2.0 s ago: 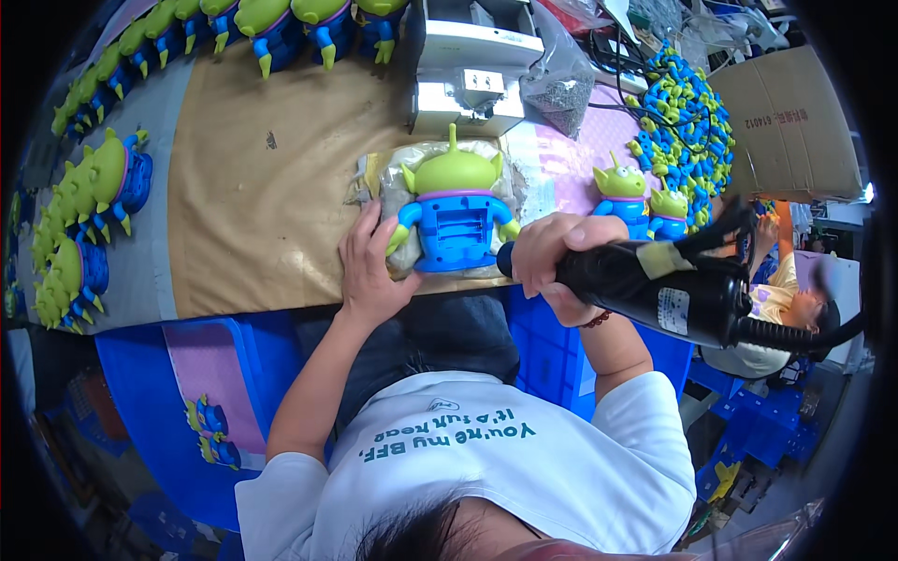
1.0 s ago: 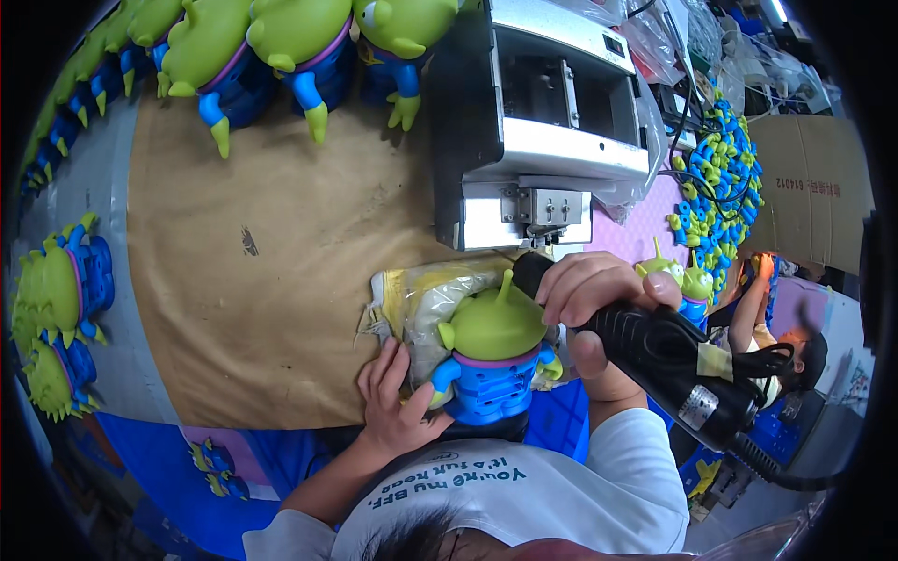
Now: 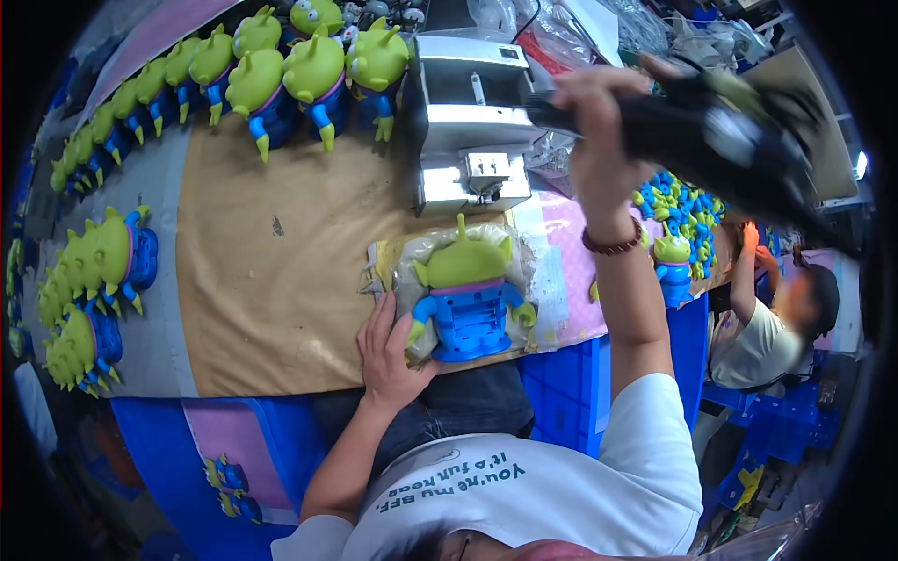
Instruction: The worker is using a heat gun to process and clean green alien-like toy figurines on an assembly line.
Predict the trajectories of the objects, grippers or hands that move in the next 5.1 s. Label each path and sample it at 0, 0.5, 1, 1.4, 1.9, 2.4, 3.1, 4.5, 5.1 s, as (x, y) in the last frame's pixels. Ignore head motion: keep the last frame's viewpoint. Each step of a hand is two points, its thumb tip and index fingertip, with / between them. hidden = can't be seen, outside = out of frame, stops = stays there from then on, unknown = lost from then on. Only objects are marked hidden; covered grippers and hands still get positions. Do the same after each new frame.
black electric screwdriver: (673, 129) (561, 66) (665, 339) (637, 372) (599, 425) (625, 331) (660, 289) (564, 262) (563, 337)
green and blue alien toy: (466, 295) (466, 295) (466, 295) (466, 295) (466, 295) (461, 296) (333, 394) (107, 334) (107, 334)
left hand: (437, 352)/(408, 314) (435, 350)/(408, 315) (441, 347)/(407, 311) (445, 346)/(408, 308) (441, 345)/(408, 310) (437, 331)/(410, 307) (296, 405)/(301, 353) (223, 449)/(205, 457) (234, 432)/(224, 454)
right hand: (583, 91)/(605, 68) (508, 81)/(514, 45) (554, 401)/(568, 244) (494, 403)/(521, 300) (484, 428)/(503, 385) (515, 378)/(529, 331) (671, 291)/(655, 245) (561, 245)/(544, 223) (537, 335)/(536, 321)

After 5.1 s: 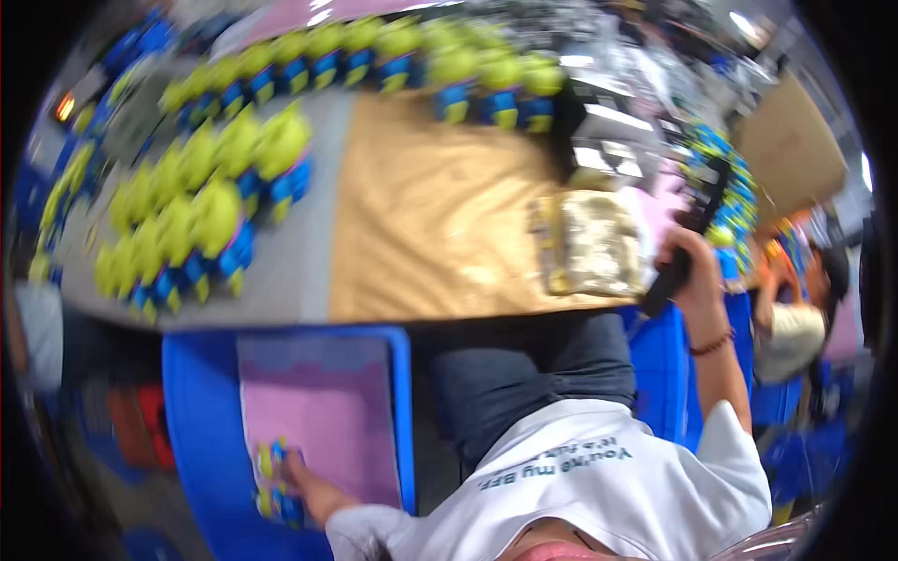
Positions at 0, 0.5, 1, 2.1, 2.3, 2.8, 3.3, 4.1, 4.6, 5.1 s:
black electric screwdriver: (688, 236) (714, 220) (684, 107) (729, 170) (720, 192) (722, 206) (728, 162) (708, 126) (685, 144) (724, 125)
green and blue alien toy: (278, 463) (220, 449) (605, 244) stops
left hand: (284, 421)/(263, 444) (277, 443)/(256, 426) (601, 254)/(605, 251) (608, 282)/(638, 244) (610, 269)/(636, 247) (615, 271)/(634, 246) (584, 293)/(569, 233) (591, 293)/(570, 238) (589, 291)/(565, 244) (587, 289)/(566, 247)
right hand: (674, 235)/(669, 232) (690, 221)/(691, 199) (657, 113)/(658, 95) (692, 187)/(690, 146) (683, 206)/(680, 183) (687, 228)/(691, 192) (684, 173)/(687, 147) (678, 130)/(673, 110) (655, 154)/(655, 150) (710, 111)/(712, 92)

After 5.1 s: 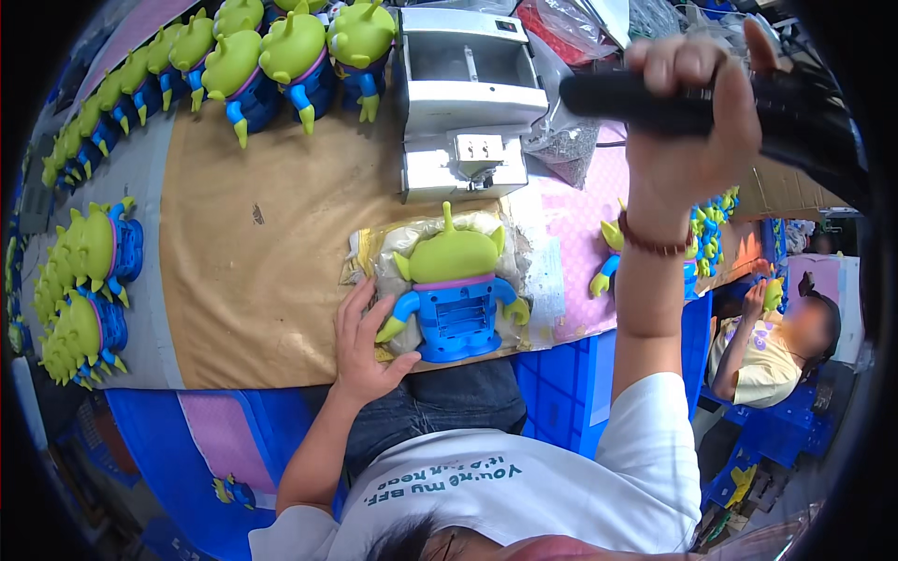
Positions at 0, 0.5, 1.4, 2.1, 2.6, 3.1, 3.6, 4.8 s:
black electric screwdriver: (716, 109) (687, 104) (632, 265) (528, 369) (566, 335) (703, 140) (580, 77) (642, 398)
left hand: (422, 352)/(389, 296) (404, 330)/(393, 293) (404, 326)/(397, 290) (411, 331)/(403, 293) (405, 326)/(403, 292) (414, 341)/(392, 289) (412, 341)/(391, 293) (418, 337)/(396, 292)
right hand: (679, 65)/(690, 16) (574, 66)/(592, 36) (465, 294)/(482, 168) (445, 373)/(442, 329) (429, 363)/(436, 310) (551, 145)/(567, 84) (486, 104)/(497, 85) (519, 404)/(543, 366)

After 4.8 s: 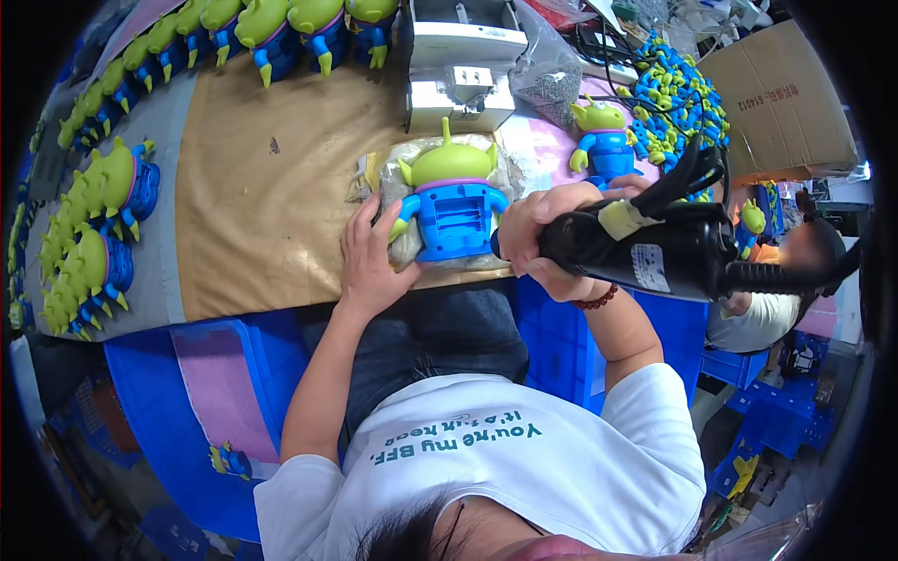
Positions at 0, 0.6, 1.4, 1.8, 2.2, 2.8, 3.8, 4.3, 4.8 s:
black electric screwdriver: (631, 248) (551, 7) (508, 21) (606, 134) (579, 212) (564, 246) (629, 163) (599, 152) (610, 163)
green and blue alien toy: (452, 201) (452, 201) (452, 201) (452, 201) (452, 201) (452, 201) (111, 292) (121, 265) (121, 265)
left hand: (418, 260)/(398, 204) (416, 263)/(396, 205) (418, 263)/(397, 203) (427, 262)/(401, 203) (425, 262)/(403, 202) (427, 261)/(402, 204) (138, 302)/(130, 311) (172, 330)/(147, 339) (242, 449)/(243, 471)
right hand: (514, 268)/(530, 212) (483, 14)/outside (467, 9)/(471, 5) (475, 189)/(479, 125) (460, 263)/(465, 188) (461, 286)/(458, 224) (636, 147)/(620, 118) (604, 126)/(587, 107) (615, 123)/(615, 126)

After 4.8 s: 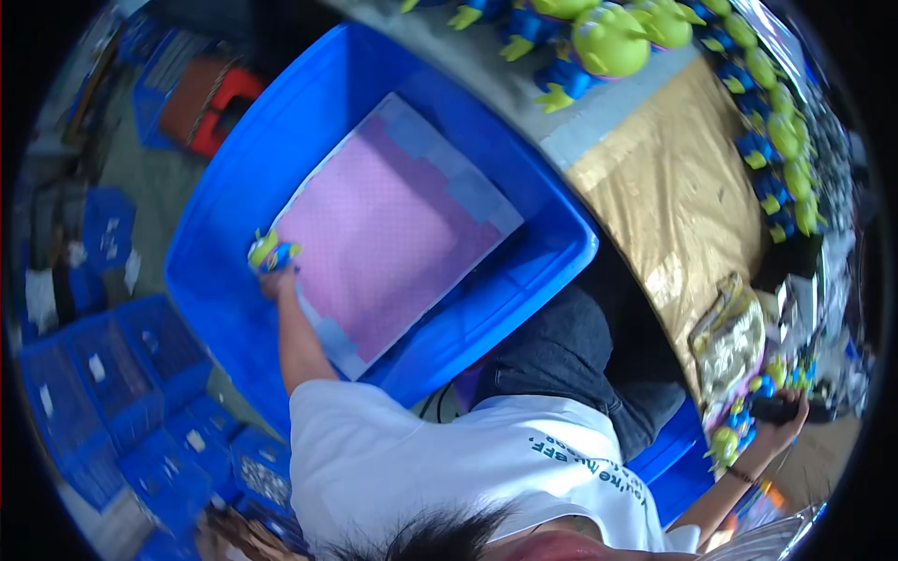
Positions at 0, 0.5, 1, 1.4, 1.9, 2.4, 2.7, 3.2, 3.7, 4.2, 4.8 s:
black electric screwdriver: (786, 410) (793, 418) (849, 372) (841, 322) (843, 392) (819, 409) (807, 418) (790, 432) (850, 363) (842, 347) (831, 400)
green and blue alien toy: (272, 254) (290, 231) (741, 343) (740, 352) (736, 346) stops
left hand: (290, 259)/(264, 275) (296, 237)/(290, 234) (720, 375)/(728, 339) (733, 355)/(727, 361) (719, 398)/(747, 395) (715, 373)/(745, 375) (725, 372)/(741, 373) (720, 371)/(739, 372) (716, 352)/(732, 309) (714, 342)/(728, 313) (711, 339)/(731, 319)
right hand: (804, 399)/(801, 400) (802, 400)/(803, 391) (845, 346)/(852, 340) (837, 304)/(841, 293) (837, 372)/(847, 347) (799, 384)/(819, 367) (787, 394)/(813, 378) (774, 403)/(798, 392) (842, 339)/(846, 337) (841, 332)/(849, 313) (805, 371)/(833, 350)

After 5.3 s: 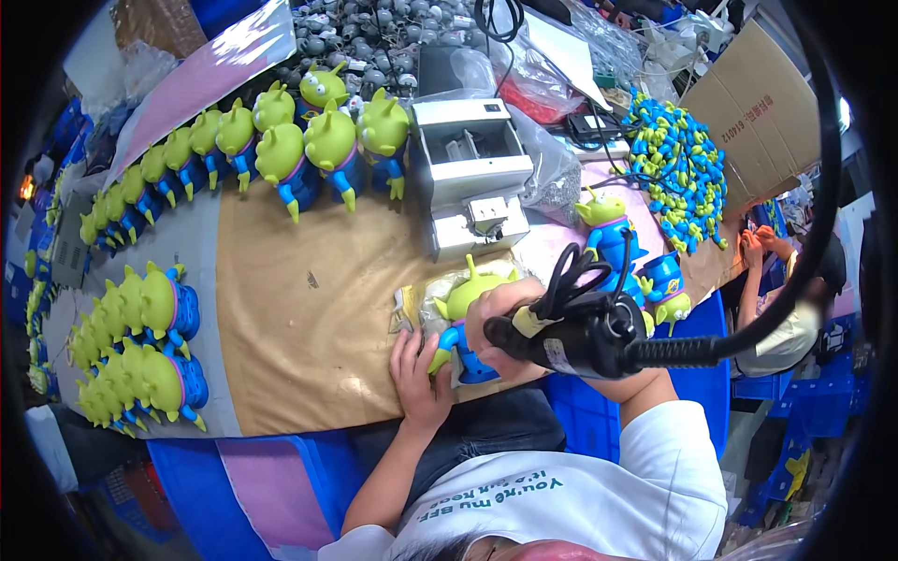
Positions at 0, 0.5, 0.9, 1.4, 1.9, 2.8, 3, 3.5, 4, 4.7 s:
black electric screwdriver: (575, 341) (558, 301) (650, 209) (514, 151) (654, 282) (609, 342) (656, 215) (517, 112) (624, 291) (592, 368)
left hand: (445, 363)/(433, 337) (470, 375)/(428, 337) (477, 375)/(437, 337) (475, 375)/(438, 337) (479, 371)/(437, 337) (474, 370)/(432, 336) (471, 373)/(432, 338) (474, 373)/(438, 338) stops
right hand: (482, 354)/(482, 340) (475, 342)/(460, 338) (537, 267)/(532, 233) (466, 160)/(467, 134) (570, 329)/(581, 239) (535, 370)/(536, 348) (568, 261)/(574, 220) (477, 134)/(482, 105) (521, 358)/(529, 253) (498, 404)/(499, 361)

